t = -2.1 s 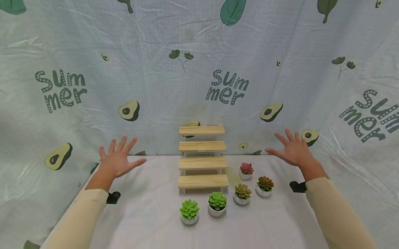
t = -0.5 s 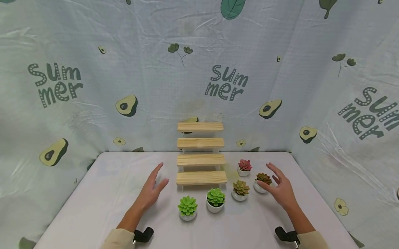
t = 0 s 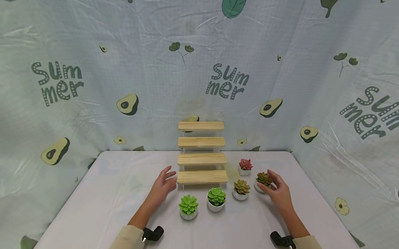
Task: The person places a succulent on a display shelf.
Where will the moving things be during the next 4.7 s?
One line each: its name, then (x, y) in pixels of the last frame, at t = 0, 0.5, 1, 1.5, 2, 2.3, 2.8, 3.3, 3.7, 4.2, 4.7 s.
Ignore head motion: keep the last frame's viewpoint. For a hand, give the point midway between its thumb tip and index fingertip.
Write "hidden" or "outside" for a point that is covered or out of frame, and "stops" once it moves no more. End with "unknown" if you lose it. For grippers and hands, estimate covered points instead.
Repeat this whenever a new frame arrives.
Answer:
dark green and red succulent in round white pot: (263, 182) (263, 182) (263, 182) (263, 182) (263, 182) (263, 183) (262, 183) (261, 181) (261, 176) (256, 165) (249, 157)
left hand: (172, 171) (177, 174) stops
right hand: (260, 176) (261, 178) (259, 180) (259, 182) (260, 182) (260, 182) (259, 183) (258, 182) (256, 176) (252, 165) (245, 157)

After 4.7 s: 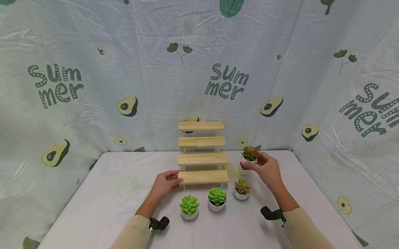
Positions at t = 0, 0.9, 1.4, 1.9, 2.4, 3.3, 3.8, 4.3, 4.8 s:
dark green and red succulent in round white pot: (249, 156) (234, 137) (225, 126) (218, 122) (213, 118) (206, 119) stops
right hand: (245, 157) (230, 139) (220, 128) (214, 124) (209, 119) (203, 120) stops

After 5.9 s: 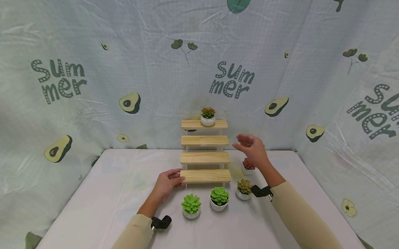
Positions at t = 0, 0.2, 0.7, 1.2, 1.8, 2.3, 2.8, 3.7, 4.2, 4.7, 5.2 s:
pink succulent in square white pot: (248, 167) (248, 167) (248, 167) (248, 167) (249, 167) (249, 167) (249, 165) (252, 161) (251, 152) (247, 143) (237, 135)
right hand: (233, 140) (238, 146) (246, 158) (249, 163) (246, 165) (247, 167) (247, 166) (250, 161) (250, 152) (245, 143) (234, 136)

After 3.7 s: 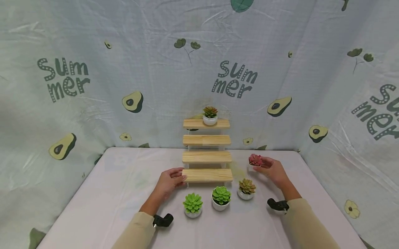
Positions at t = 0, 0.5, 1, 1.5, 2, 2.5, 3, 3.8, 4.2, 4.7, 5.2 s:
pink succulent in square white pot: (255, 163) (253, 154) (249, 144) (239, 136) (229, 133) (219, 133) (212, 132) stops
right hand: (253, 162) (252, 153) (247, 144) (236, 136) (225, 135) (217, 133) (211, 131) (209, 133) (212, 133) (227, 141) (235, 158)

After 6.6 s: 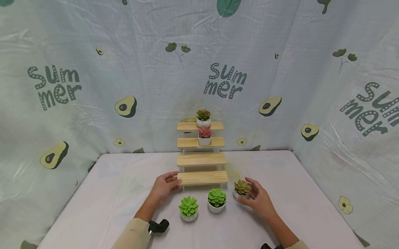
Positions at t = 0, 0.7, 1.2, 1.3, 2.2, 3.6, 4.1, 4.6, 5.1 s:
yellow-brown succulent in round white pot: (242, 190) (241, 190) (239, 183) (239, 181) (228, 169) (212, 153) (207, 153) (205, 155) (204, 154)
right hand: (238, 187) (237, 190) (235, 183) (234, 181) (225, 169) (209, 152) (204, 152) (202, 153) (201, 154)

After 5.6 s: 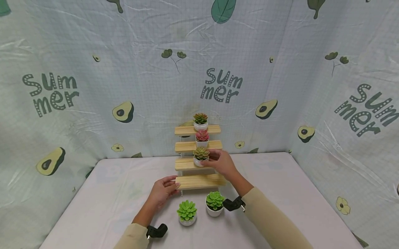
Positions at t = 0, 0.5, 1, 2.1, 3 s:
right hand: (200, 157) (206, 158) (213, 164) (209, 197) (210, 199)

